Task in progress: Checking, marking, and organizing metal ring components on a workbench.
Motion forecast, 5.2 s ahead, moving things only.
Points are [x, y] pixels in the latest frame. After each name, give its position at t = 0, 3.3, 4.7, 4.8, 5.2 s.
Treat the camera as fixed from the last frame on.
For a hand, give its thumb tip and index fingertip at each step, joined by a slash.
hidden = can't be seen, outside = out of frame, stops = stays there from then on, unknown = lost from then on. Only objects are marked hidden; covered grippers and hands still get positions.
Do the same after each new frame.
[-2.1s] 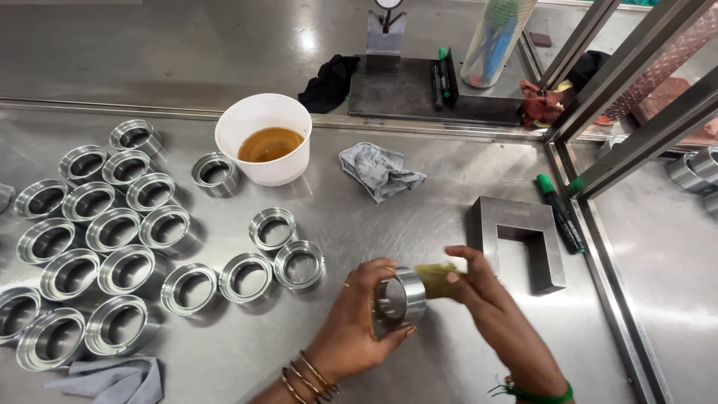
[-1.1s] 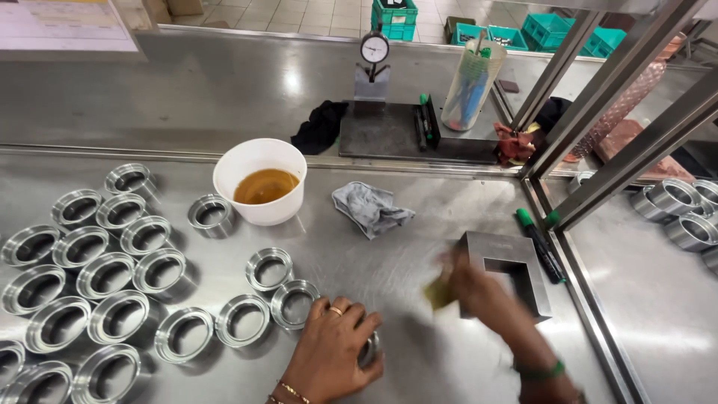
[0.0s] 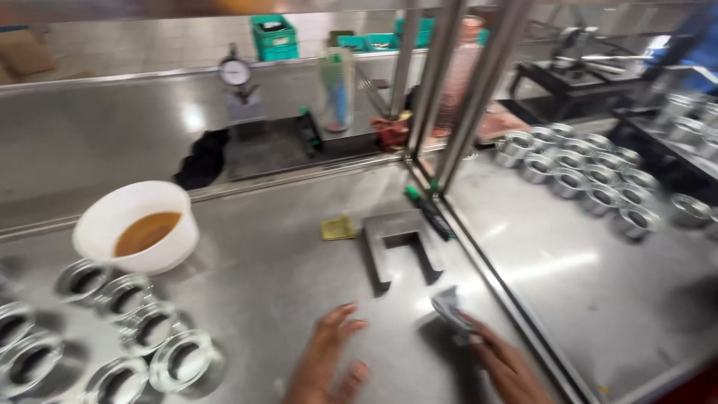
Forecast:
crumpled light grey rag: [452, 311] [266, 209] stops
left hand: [363, 357]/[358, 320] [324, 238]/[313, 223] [408, 220]/[391, 201] [406, 221]/[388, 202] [400, 220]/[382, 203]
right hand: [494, 352]/[483, 323] [480, 317]/[489, 324] [434, 270]/[438, 270] [434, 271]/[437, 271] [496, 230]/[495, 232]

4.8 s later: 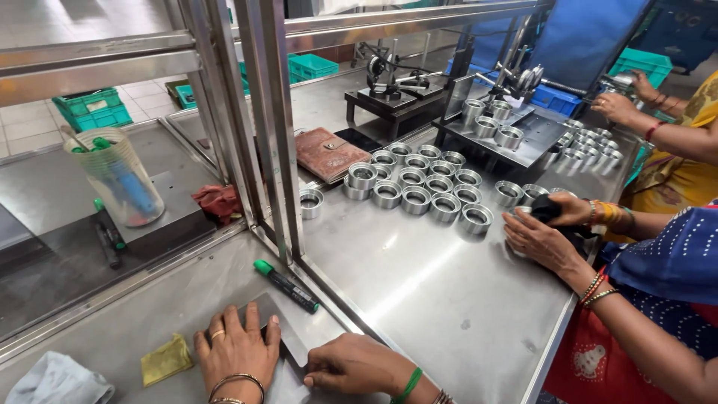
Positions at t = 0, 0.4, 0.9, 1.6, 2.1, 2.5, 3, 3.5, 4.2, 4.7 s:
machined steel ring: [476, 219] [476, 219] [476, 219] [438, 234] [417, 295] [403, 288] [317, 300] outside [274, 399] [319, 349]
left hand: [275, 321]/[251, 304] [267, 323]/[242, 308] [268, 324]/[244, 309] [270, 324]/[244, 309] [271, 321]/[246, 307] [271, 321]/[246, 307] [287, 307]/[307, 278] outside/[286, 264] [234, 376]/[275, 259] [290, 363]/[300, 314]
right hand: [309, 384]/[317, 377] [369, 299]/[371, 297] [453, 243]/[477, 222] [448, 240]/[444, 244] [463, 318]/[434, 295] [451, 312]/[418, 293] [333, 345]/[332, 310] [362, 294]/[352, 278] [353, 366]/[367, 321] [362, 356]/[357, 313]

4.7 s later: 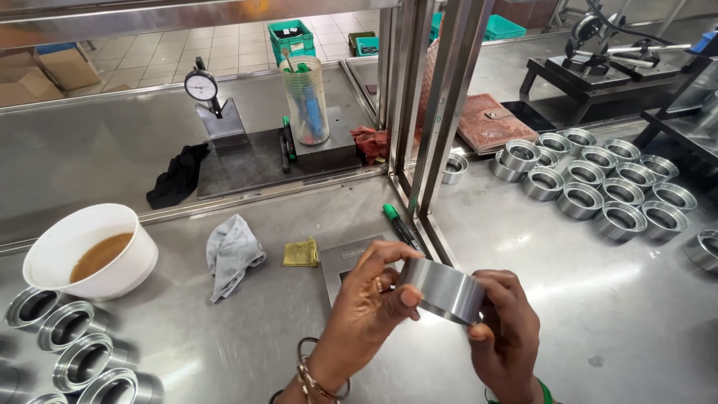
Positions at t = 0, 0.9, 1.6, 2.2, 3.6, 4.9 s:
machined steel ring: [442, 291] [470, 311] [463, 331] [429, 292] [423, 305] [559, 231]
left hand: [409, 291]/[422, 257] [453, 360]/[432, 299] [464, 392]/[440, 344] [389, 316]/[395, 278] [400, 318]/[396, 272] [408, 342]/[417, 321]
right hand: [469, 322]/[475, 281] [464, 310]/[457, 268] [449, 320]/[435, 301] [445, 316]/[430, 280] [444, 338]/[443, 299] [548, 260]/[563, 237]

